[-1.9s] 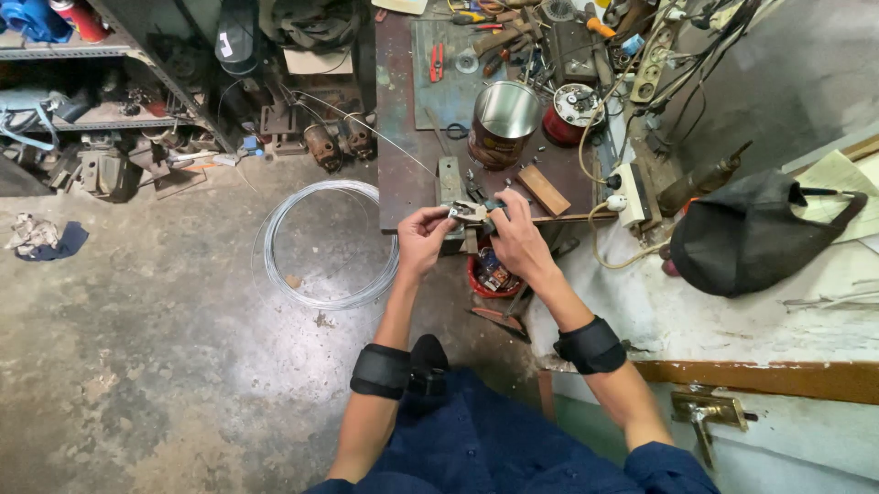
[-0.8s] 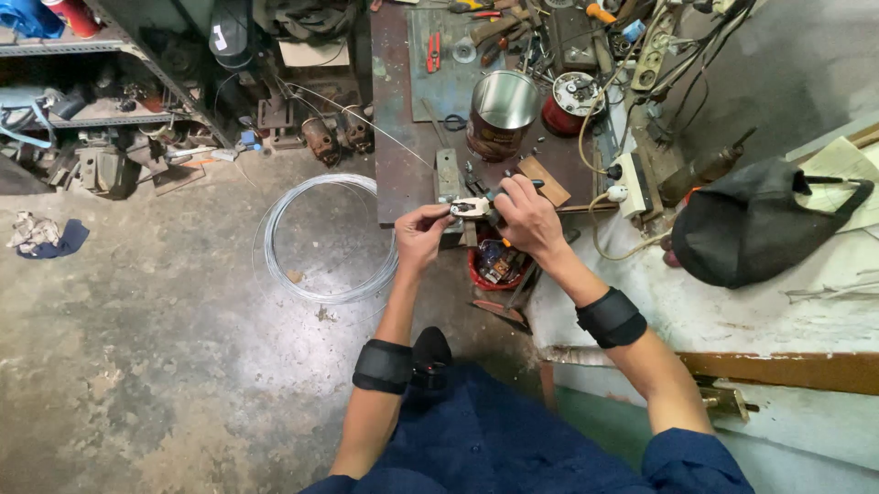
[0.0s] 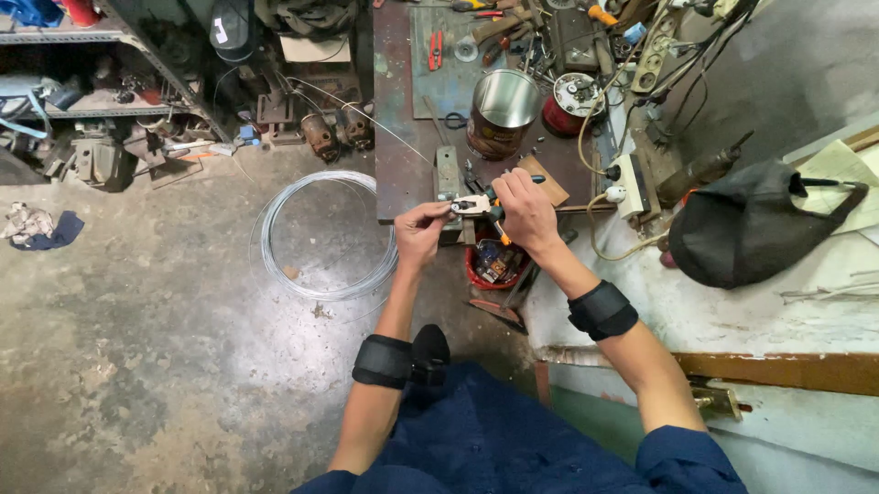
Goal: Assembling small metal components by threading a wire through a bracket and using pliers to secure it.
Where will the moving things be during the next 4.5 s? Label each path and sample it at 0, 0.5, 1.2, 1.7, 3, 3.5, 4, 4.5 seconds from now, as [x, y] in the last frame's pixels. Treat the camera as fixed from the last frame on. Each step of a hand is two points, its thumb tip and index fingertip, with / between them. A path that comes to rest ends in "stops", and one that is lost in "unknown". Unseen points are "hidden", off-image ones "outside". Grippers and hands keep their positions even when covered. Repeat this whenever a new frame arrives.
blue-handled combination pliers: [492, 202] [494, 206] [520, 206] [529, 184] [535, 175] stops
small coiled wire piece: hidden hidden [448, 209] [457, 189] [457, 167] [458, 161] [460, 163] [501, 128]
left hand: [445, 214]/[448, 206] [455, 219]/[453, 210] [448, 213]/[446, 205] [460, 195]/[455, 185] [461, 173]/[449, 150] [457, 170]/[445, 148] stops
right hand: [502, 201]/[498, 188] [500, 219]/[499, 189] [520, 220]/[528, 201] [517, 207]/[543, 191] [529, 197]/[553, 177] [470, 177]/[473, 164] [462, 168]/[461, 164] [499, 131]/[505, 120]

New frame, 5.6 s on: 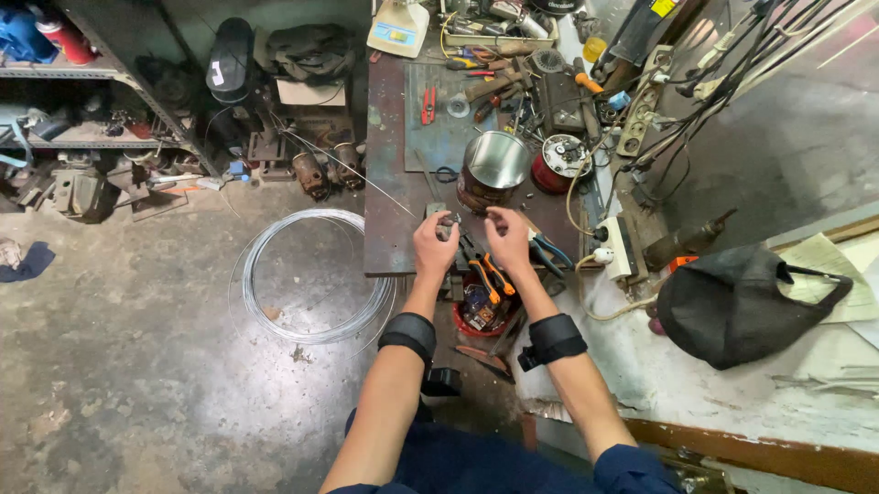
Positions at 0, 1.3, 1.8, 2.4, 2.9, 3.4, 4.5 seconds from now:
long thin metal wire: [374, 187] [380, 187] [372, 183] [366, 195] [366, 226] [403, 258] [410, 274]
left hand: [455, 224]/[448, 212] [461, 222]/[454, 217] [445, 236]/[450, 231] [437, 226]/[440, 223] [411, 227]/[424, 218] [401, 264]/[403, 245] [415, 274]/[414, 266]
right hand: [493, 216]/[495, 204] [460, 291]/[471, 240] [458, 301]/[472, 242] [458, 299]/[475, 239] [463, 295]/[474, 239] [464, 297]/[469, 243] [454, 292]/[462, 244]

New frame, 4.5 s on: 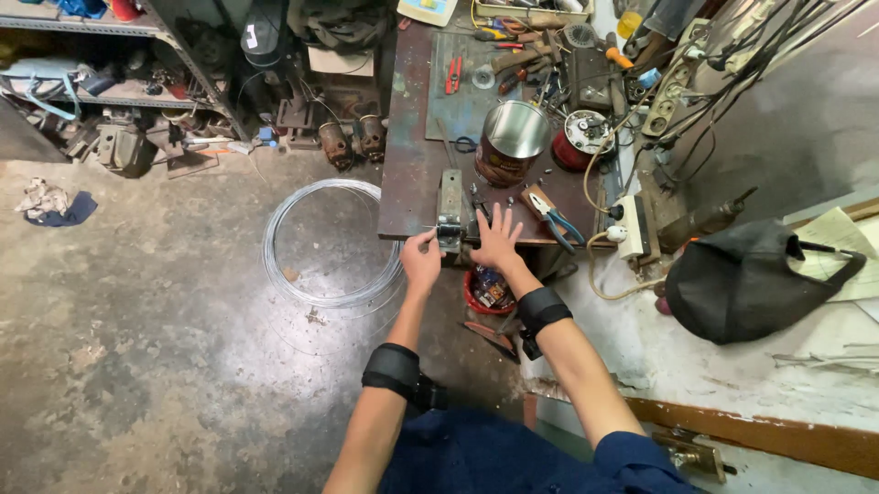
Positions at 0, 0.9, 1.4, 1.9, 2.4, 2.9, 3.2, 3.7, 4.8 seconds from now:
long thin metal wire: [430, 239] [433, 242] [430, 244] [432, 247] [431, 249] [431, 249] [431, 251] [434, 252] [431, 263]
left hand: [435, 238]/[435, 231] [439, 243]/[440, 235] [442, 244]/[442, 232] [444, 247]/[443, 234] [444, 248]/[445, 235] [442, 248]/[444, 237] [442, 252]/[444, 242] [444, 254]/[445, 245] [447, 258]/[448, 250]
right hand: [472, 260]/[482, 213] [473, 236]/[476, 239] [479, 232]/[472, 219] [479, 225]/[475, 218] [479, 237]/[475, 229] [478, 255]/[476, 247] [479, 265]/[478, 259] [485, 262]/[482, 261] [482, 220]/[484, 219]

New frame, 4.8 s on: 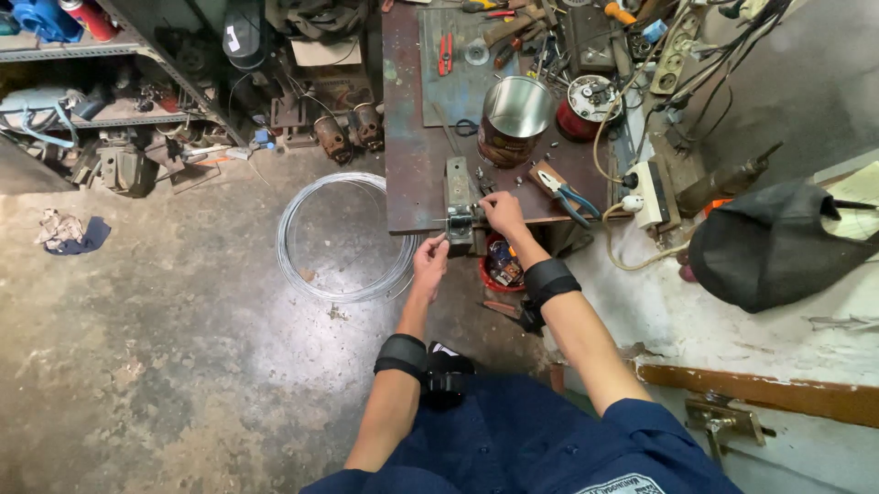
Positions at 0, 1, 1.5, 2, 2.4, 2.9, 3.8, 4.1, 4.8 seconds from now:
orange and black cutting pliers: [488, 188] [488, 188] [488, 188] [488, 188] [488, 188] [488, 188] [536, 178] [529, 182] [542, 187]
long thin metal wire: [431, 250] [431, 242] [432, 240] [430, 241] [427, 229] [432, 193] [418, 211] [411, 216] [411, 223]
metal crank rod of the winding jig: [477, 210] [478, 235] [476, 212] [475, 202] [480, 222] [478, 229] hidden hidden hidden
left hand: [447, 243]/[447, 236] [444, 239]/[445, 232] [443, 236]/[444, 230] [443, 237]/[444, 230] [431, 234]/[432, 228] [436, 197]/[436, 188] [480, 174]/[479, 171] stops
right hand: [479, 201]/[481, 199] [482, 238]/[482, 237] [480, 206]/[482, 205] [480, 171]/[482, 173] [487, 218]/[486, 223] [482, 233]/[486, 234] [508, 237]/[513, 210] [516, 217]/[523, 206] [521, 231]/[521, 227]

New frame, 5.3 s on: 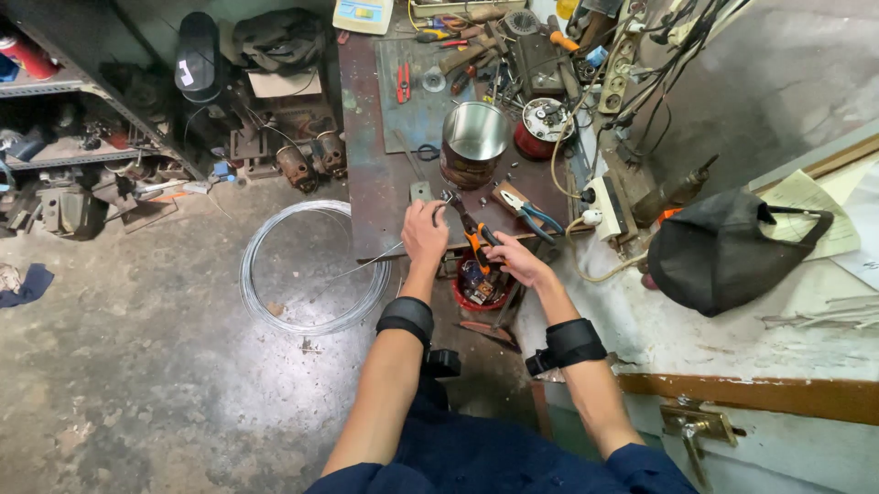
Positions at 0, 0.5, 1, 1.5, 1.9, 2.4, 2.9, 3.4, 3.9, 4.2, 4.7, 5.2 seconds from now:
right hand: [490, 254]/[486, 243] [490, 252]/[484, 238] [478, 267]/[480, 261] [484, 256]/[496, 241] [487, 263]/[504, 242] [482, 255]/[499, 228] [490, 238]/[494, 230] [482, 235]/[484, 230] [470, 252]/[474, 225] [466, 271]/[473, 223] [489, 247]/[471, 210] [470, 261]/[470, 208]

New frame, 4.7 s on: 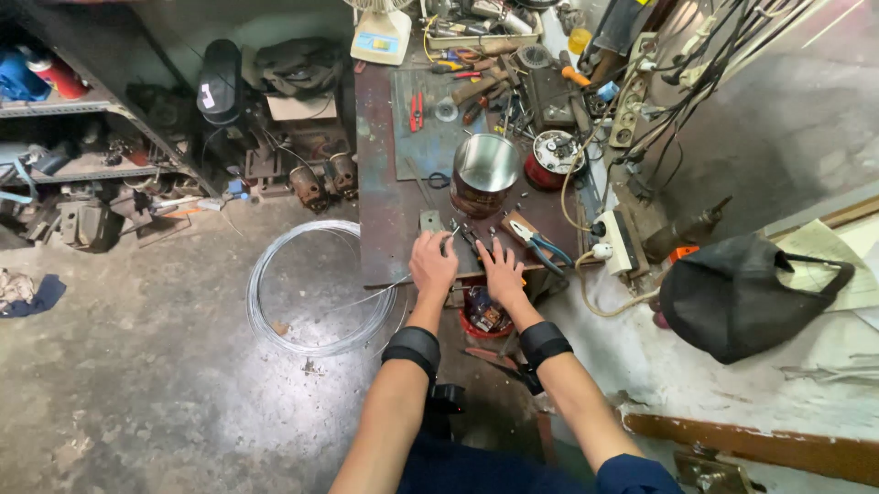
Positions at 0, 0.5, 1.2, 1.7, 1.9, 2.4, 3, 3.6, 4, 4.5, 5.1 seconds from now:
long thin metal wire: [382, 291] [383, 285] [389, 292] [377, 314] [411, 276] [414, 286] stops
left hand: [450, 239]/[448, 235] [453, 237]/[450, 232] [461, 242]/[458, 237] [423, 267]/[422, 259] [413, 283]/[411, 271] [421, 285]/[419, 270] stops
right hand: [495, 277]/[478, 239] [476, 291]/[478, 237] [451, 312]/[460, 258] [452, 318]/[463, 264] [453, 316]/[463, 269] [438, 325]/[459, 271] [438, 318]/[456, 264] [454, 295]/[451, 240] [458, 286]/[450, 235] stops

